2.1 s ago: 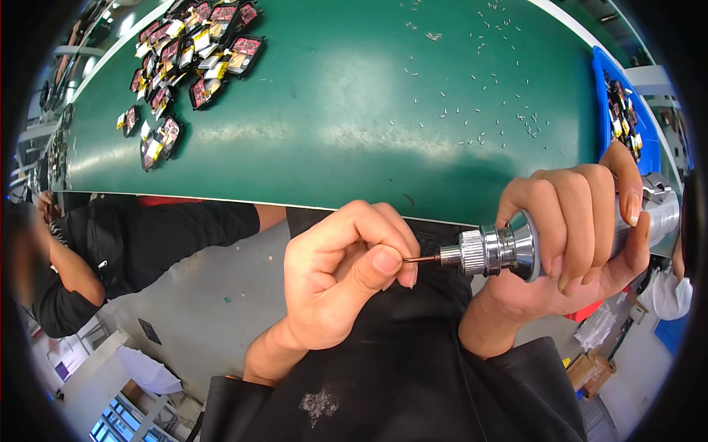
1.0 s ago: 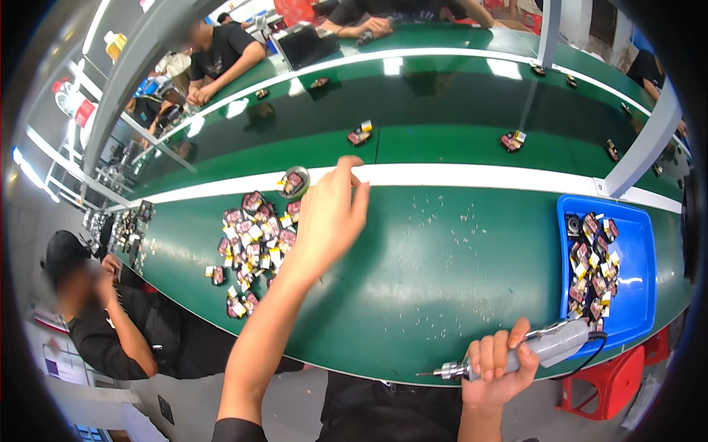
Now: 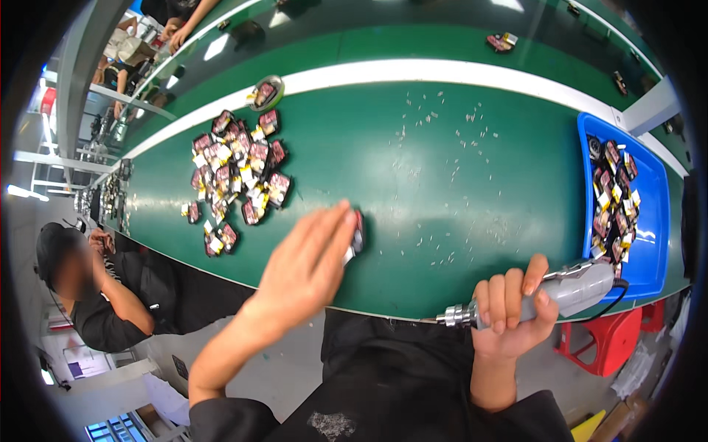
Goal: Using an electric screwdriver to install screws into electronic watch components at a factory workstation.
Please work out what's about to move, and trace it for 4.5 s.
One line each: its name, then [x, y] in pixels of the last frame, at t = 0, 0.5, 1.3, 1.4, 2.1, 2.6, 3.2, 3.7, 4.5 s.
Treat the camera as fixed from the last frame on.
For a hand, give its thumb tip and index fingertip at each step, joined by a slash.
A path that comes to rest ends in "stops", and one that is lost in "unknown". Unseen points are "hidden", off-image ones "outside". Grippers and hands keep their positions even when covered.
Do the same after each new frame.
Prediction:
grey electric screwdriver: [537, 301] [436, 346] [462, 335] [462, 328] [455, 302] [449, 304] [431, 297] [375, 311] [529, 307]
black watch case with circuit board and battery: [354, 233] [351, 288] [379, 301] [378, 301] [372, 303] [378, 306] [380, 307] [381, 310] hidden
tiny silver screw: [421, 320] [335, 370] [360, 336] [361, 335] [384, 302] [379, 304] hidden hidden hidden
left hand: [330, 255]/[350, 215] [346, 291]/[355, 272] [374, 322]/[371, 298] [373, 321]/[370, 297] [364, 309]/[364, 298] [366, 319]/[366, 301] [362, 320]/[365, 299] [356, 331]/[367, 303] [299, 254]/[300, 217]
right hand: [547, 291]/[533, 288] [425, 349]/[417, 343] [490, 352]/[488, 322] [495, 348]/[491, 316] [492, 316]/[484, 280] [486, 321]/[476, 280] [458, 299]/[448, 277] [373, 326]/[385, 306] [535, 308]/[524, 297]

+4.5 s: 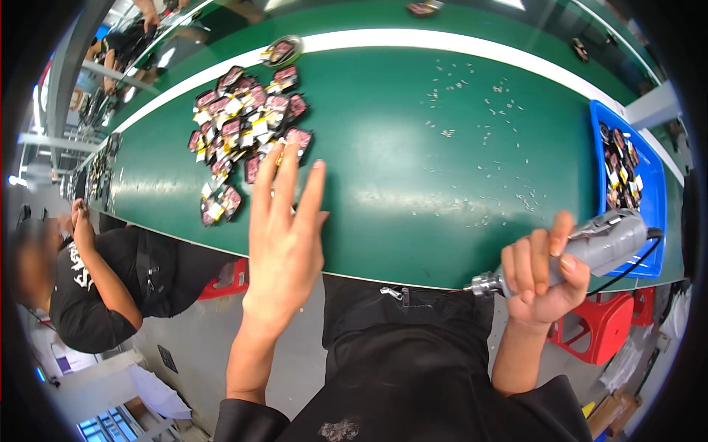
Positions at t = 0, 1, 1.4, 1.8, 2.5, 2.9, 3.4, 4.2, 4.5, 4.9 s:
grey electric screwdriver: [564, 260] [565, 259] [539, 283] [537, 290] [565, 256] [562, 257] [563, 252] [515, 300] [464, 309] [469, 309]
black watch case with circuit board and battery: [424, 8] [424, 8] [424, 8] [424, 8] [424, 8] [424, 8] outside [376, 250] [383, 243] [414, 260]
tiny silver screw: hidden [414, 244] [414, 303] [418, 301] [440, 272] [447, 273] [425, 297] [391, 331] [354, 345] hidden
left hand: [309, 215]/[316, 169] [397, 242]/[399, 239] [398, 294]/[407, 297] [411, 296]/[411, 300] [377, 194]/[376, 192] [353, 23]/[337, 15] [342, 21]/[342, 5] [354, 267]/[375, 235] [362, 258]/[382, 229] [394, 277]/[401, 250]
right hand: [570, 260]/[558, 250] [580, 256]/[568, 246] [597, 270]/[588, 247] [591, 281]/[585, 257] [584, 244]/[570, 236] [560, 250]/[547, 245] [561, 246]/[544, 242] [511, 294]/[499, 288] [446, 307]/[435, 301] [433, 310]/[427, 297]

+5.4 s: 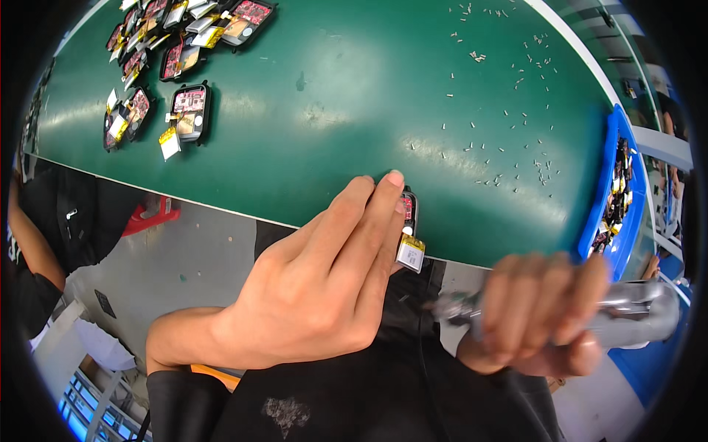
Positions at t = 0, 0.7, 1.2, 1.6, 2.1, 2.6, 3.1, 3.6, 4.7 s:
grey electric screwdriver: [559, 313] [560, 219] [562, 218] [621, 239] [592, 258] [583, 259] [579, 259] [580, 311] [573, 289]
black watch case with circuit board and battery: [407, 219] [404, 220] [404, 224] [400, 230] [225, 82] stops
tiny silver screw: hidden hidden hidden hidden hidden hidden [361, 200] [407, 301] [426, 284]
left hand: [361, 238]/[380, 206] [365, 231]/[378, 206] [357, 238]/[379, 203] [355, 242]/[393, 208] [368, 123]/[408, 79] [397, 93]/[417, 79] [347, 203]/[356, 185] [400, 291]/[410, 293] [407, 257]/[412, 237]
right hand: [583, 342]/[569, 321] [641, 237]/[619, 202] [634, 222]/[589, 207] [604, 273]/[568, 230] [600, 259]/[594, 247] [581, 263]/[575, 254] [600, 255]/[592, 248] [635, 322]/[634, 296] [618, 289]/[611, 279]

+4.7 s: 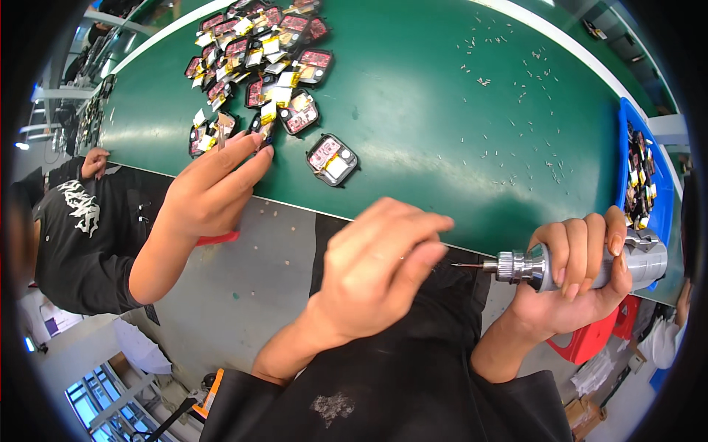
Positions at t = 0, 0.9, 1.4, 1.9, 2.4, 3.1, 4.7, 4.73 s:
grey electric screwdriver: [583, 263] [584, 234] [594, 229] [587, 235] [558, 269] [505, 270] [545, 216] [555, 227]
black watch case with circuit board and battery: hidden outside outside outside [433, 221] [437, 224] [433, 220] [433, 220]
tiny silver screw: [454, 264] hidden hidden [472, 250] [434, 296] hidden hidden hidden
left hand: [434, 234]/[438, 221] outside outside outside [405, 243]/[423, 207] [416, 248]/[416, 220] [398, 251]/[417, 217] [396, 251]/[419, 217]
right hand: [627, 256]/[618, 248] [575, 229]/[564, 224] [583, 231]/[569, 224] [589, 228]/[578, 222] [582, 257]/[573, 254] [475, 266]/[464, 254] [511, 248]/[508, 228] [515, 262]/[511, 234]

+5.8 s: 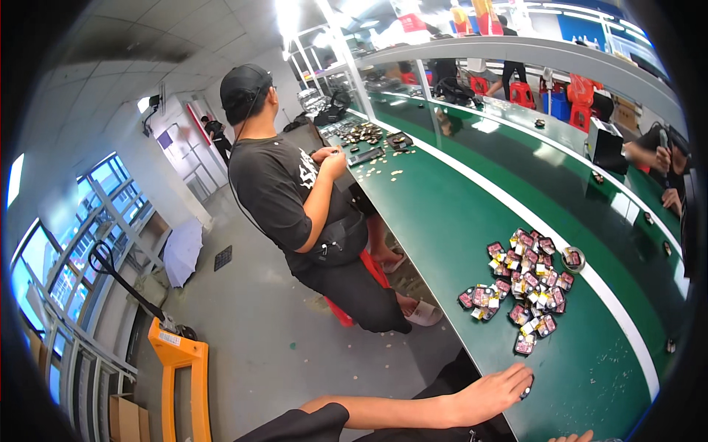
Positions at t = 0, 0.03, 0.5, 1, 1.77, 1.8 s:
grey electric screwdriver: hidden hidden outside [584, 438] [573, 412] [574, 413]
black watch case with circuit board and white battery: [525, 388] [525, 392] [522, 425] stops
left hand: [516, 398]/[528, 375] [516, 401]/[529, 379] [501, 434]/[524, 418] [499, 427]/[518, 414] stops
right hand: outside outside outside [590, 436]/[588, 431] [580, 410]/[577, 413] [578, 411]/[576, 415]

